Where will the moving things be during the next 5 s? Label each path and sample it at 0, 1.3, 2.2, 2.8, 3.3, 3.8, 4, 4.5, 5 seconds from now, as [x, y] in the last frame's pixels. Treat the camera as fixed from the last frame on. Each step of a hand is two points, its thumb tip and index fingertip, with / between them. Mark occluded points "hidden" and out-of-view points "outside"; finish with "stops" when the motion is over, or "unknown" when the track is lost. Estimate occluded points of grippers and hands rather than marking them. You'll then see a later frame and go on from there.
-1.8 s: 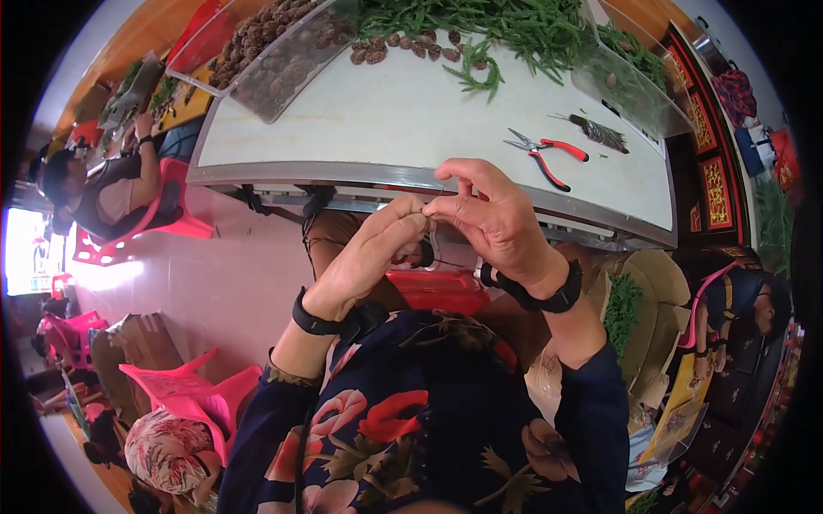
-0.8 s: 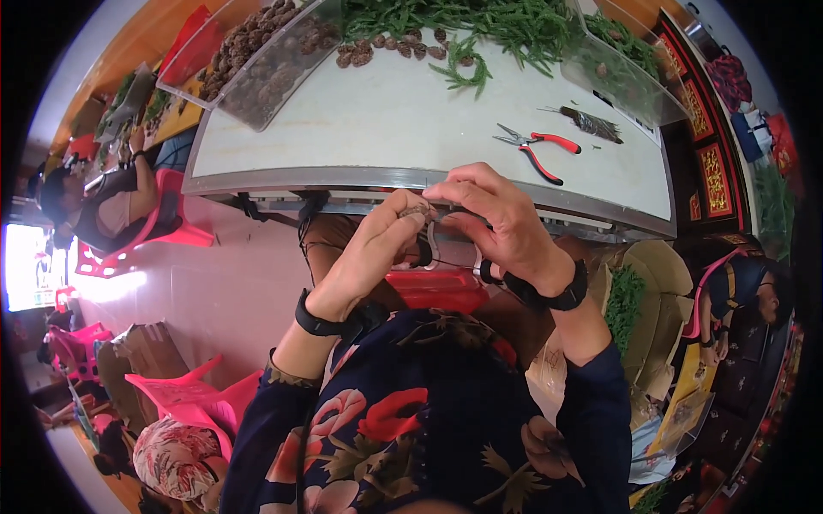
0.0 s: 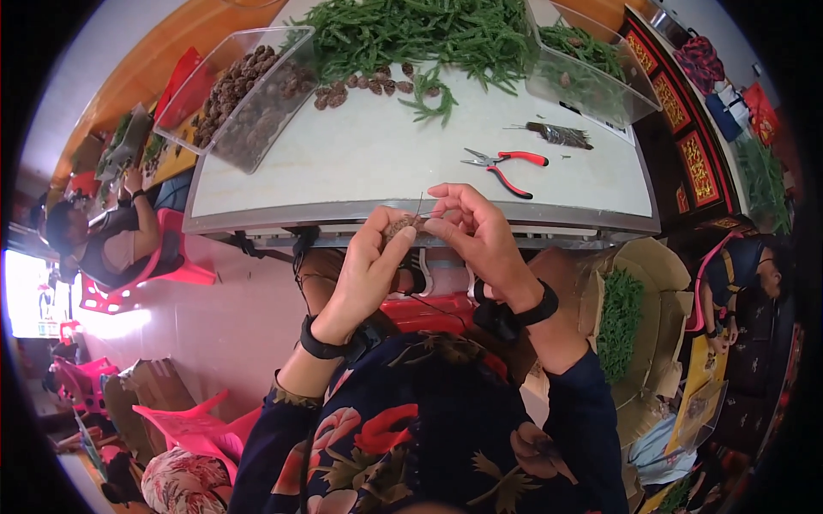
small brown pine cone with wire: [404, 227] [531, 291] [421, 231] [420, 246] [435, 247] [445, 255] [433, 254] hidden hidden
small green pine sprig wreath: [431, 98] [475, 101] [419, 200] [417, 239] [414, 249] [420, 234] [427, 222] [420, 221] [428, 226]
left hand: [408, 229]/[413, 226] [447, 107]/[452, 97] [393, 226]/[397, 198] [405, 221]/[408, 218] [399, 215]/[401, 217] [399, 211]/[406, 203] [404, 216]/[409, 209] [413, 229]/[411, 215] [410, 226]/[420, 226]
right hand: [431, 224]/[431, 217] [547, 289]/[544, 288] [442, 219]/[444, 218] [439, 236]/[443, 236] [458, 235]/[463, 234] [468, 245]/[470, 248] [449, 240]/[455, 243] [430, 224]/[439, 223] [435, 229]/[439, 223]

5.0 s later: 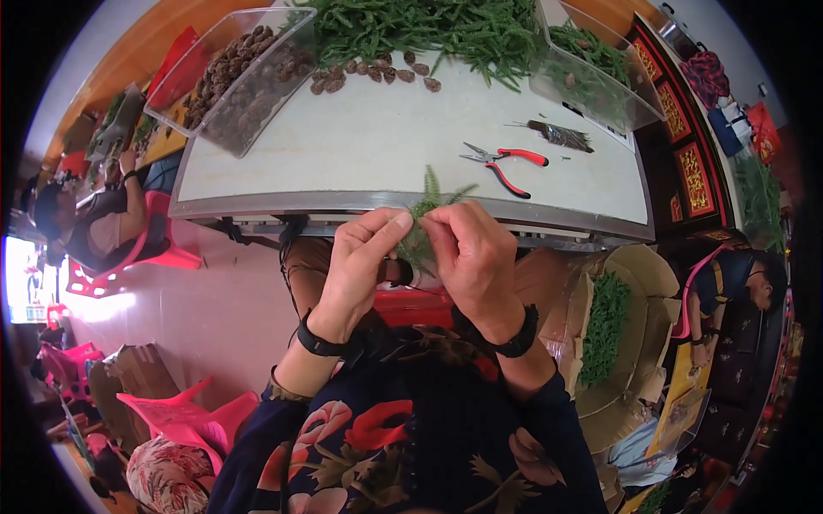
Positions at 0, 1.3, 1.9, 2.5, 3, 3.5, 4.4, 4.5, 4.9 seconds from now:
small green pine sprig wreath: [423, 221] [424, 245] [424, 253] [428, 247] [429, 247] [435, 239] [442, 239] stops
left hand: [404, 219]/[414, 221] [405, 228]/[409, 238] [406, 234]/[409, 244] [404, 230]/[405, 240] [411, 233]/[417, 240] [418, 242]/[423, 236] [423, 239]/[429, 237] stops
right hand: [430, 224]/[436, 218] [443, 247]/[452, 233] [454, 251]/[462, 239] [429, 265]/[439, 245] stops

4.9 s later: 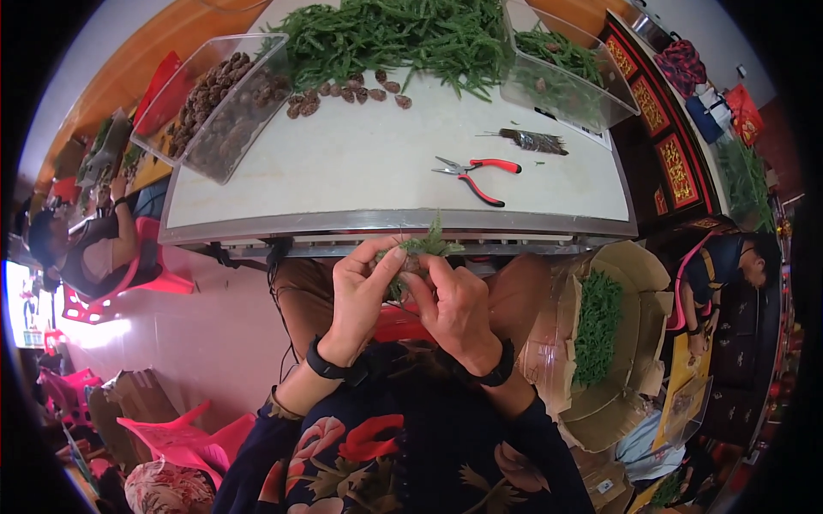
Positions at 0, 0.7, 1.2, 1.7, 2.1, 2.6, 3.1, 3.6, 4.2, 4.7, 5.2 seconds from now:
small brown pine cone with wire: [411, 265] [402, 267] [389, 273] [402, 266] [396, 273] [398, 294] [395, 314] [399, 277] [394, 276] [388, 289] [394, 277]
small green pine sprig wreath: [419, 254] [416, 255] [403, 271] [417, 268] [415, 285] [414, 310] [410, 330] [406, 277] [406, 278] [401, 305] [400, 282]
red and black needle-nose pliers: [475, 173] [475, 173] [475, 172] [470, 167] [472, 193] [460, 253] [459, 257] [462, 252] [468, 236] [457, 250] [458, 251]
left hand: [401, 253]/[408, 245] [389, 251]/[394, 244] [379, 245]/[389, 245] [399, 238]/[408, 237] [398, 242]/[407, 247] [399, 250]/[404, 268] [410, 273]/[410, 289] [406, 251]/[413, 253] [400, 242]/[407, 247] [394, 255]/[406, 259] [402, 249]/[409, 248]
right hand: [413, 277]/[417, 264] [406, 279]/[412, 266] [492, 200]/[493, 167] [486, 184]/[483, 160] [473, 231]/[466, 193] [477, 278]/[450, 237] [471, 264]/[459, 239] [477, 268]/[481, 254] [472, 253]/[474, 227] [465, 266]/[454, 234] [462, 268]/[469, 253]

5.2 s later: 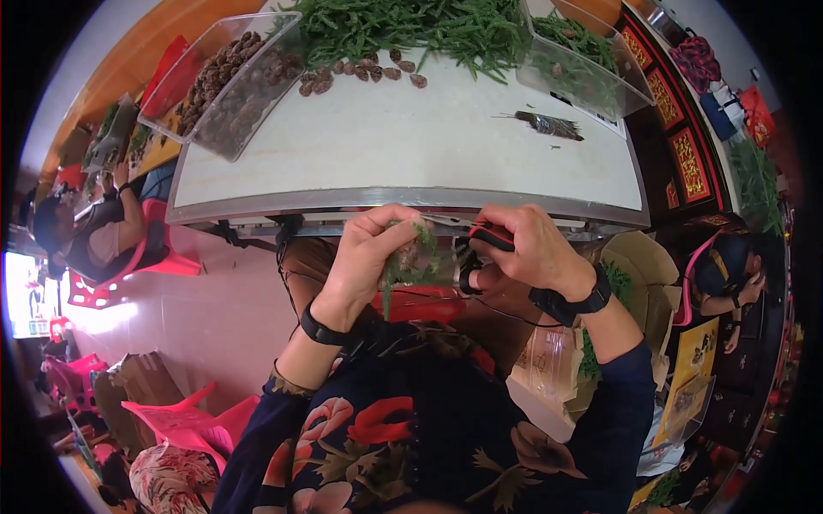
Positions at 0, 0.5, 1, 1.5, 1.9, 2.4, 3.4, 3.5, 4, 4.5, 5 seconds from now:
small brown pine cone with wire: [408, 256] [401, 261] [396, 275] [401, 263] [393, 276] [394, 280] hidden hidden hidden hidden hidden
small green pine sprig wreath: [414, 261] [412, 269] [408, 296] [406, 262] [405, 292] [403, 300] [420, 244] [424, 245] [415, 241] stops
left hand: [416, 227]/[424, 226] [412, 227]/[420, 226] [409, 242]/[409, 247] [403, 230]/[414, 225] [407, 239]/[415, 242] [411, 244]/[414, 255] [426, 242]/[425, 224] [428, 241]/[428, 224] [427, 236]/[424, 220] stops
right hand: [477, 248]/[484, 233] [483, 245]/[479, 214] [475, 246]/[466, 213] [473, 250]/[475, 223] [482, 242]/[472, 208] [490, 228]/[478, 204] [482, 253]/[488, 247] [481, 251]/[488, 245] [476, 259]/[488, 242] [470, 258]/[481, 243] [467, 257]/[480, 246]

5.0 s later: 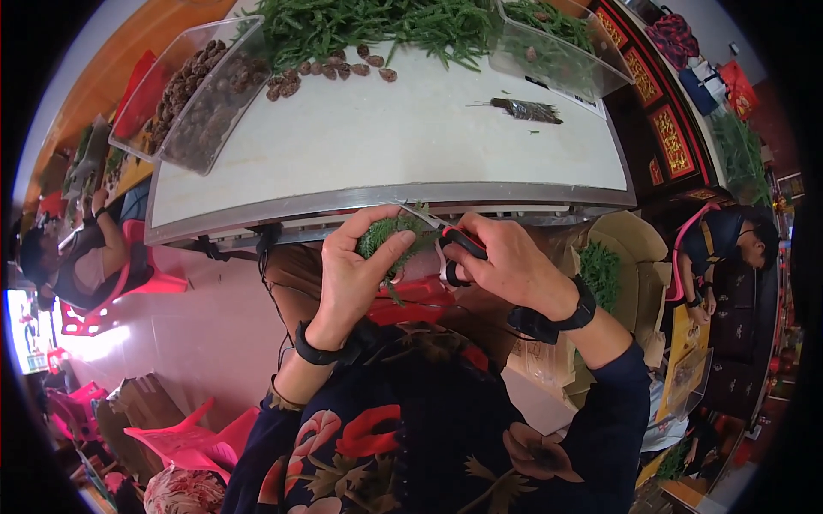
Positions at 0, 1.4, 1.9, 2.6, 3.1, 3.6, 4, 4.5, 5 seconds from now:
small green pine sprig wreath: [391, 240] [389, 238] [393, 254] [383, 242] [378, 235] [386, 242] [385, 245] [389, 246] [394, 266]
left hand: [409, 236]/[401, 213] [395, 235]/[392, 208] [393, 240]/[400, 220] [387, 240]/[384, 219] [387, 239]/[378, 210] [393, 239]/[388, 218] [390, 241]/[389, 220] [392, 242]/[393, 223] [390, 245]/[402, 240]
right hand: [451, 253]/[464, 241] [452, 250]/[460, 227] [454, 258]/[458, 234] [448, 260]/[463, 243] [439, 256]/[455, 243] [443, 252]/[455, 238] [437, 259]/[442, 244] [448, 256]/[453, 233] [449, 266]/[457, 242]

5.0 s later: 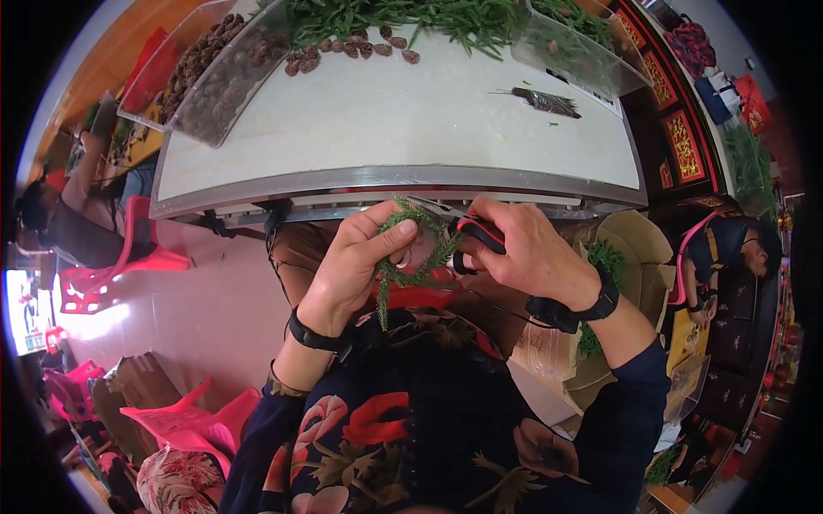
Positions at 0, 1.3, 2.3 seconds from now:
red and black needle-nose pliers: [464, 222] [471, 221] [479, 144]
left hand: [411, 222]/[422, 219] [410, 217]/[421, 210] [403, 223]/[407, 199]
right hand: [467, 248]/[476, 224] [473, 244]/[485, 224] [471, 162]/[491, 147]

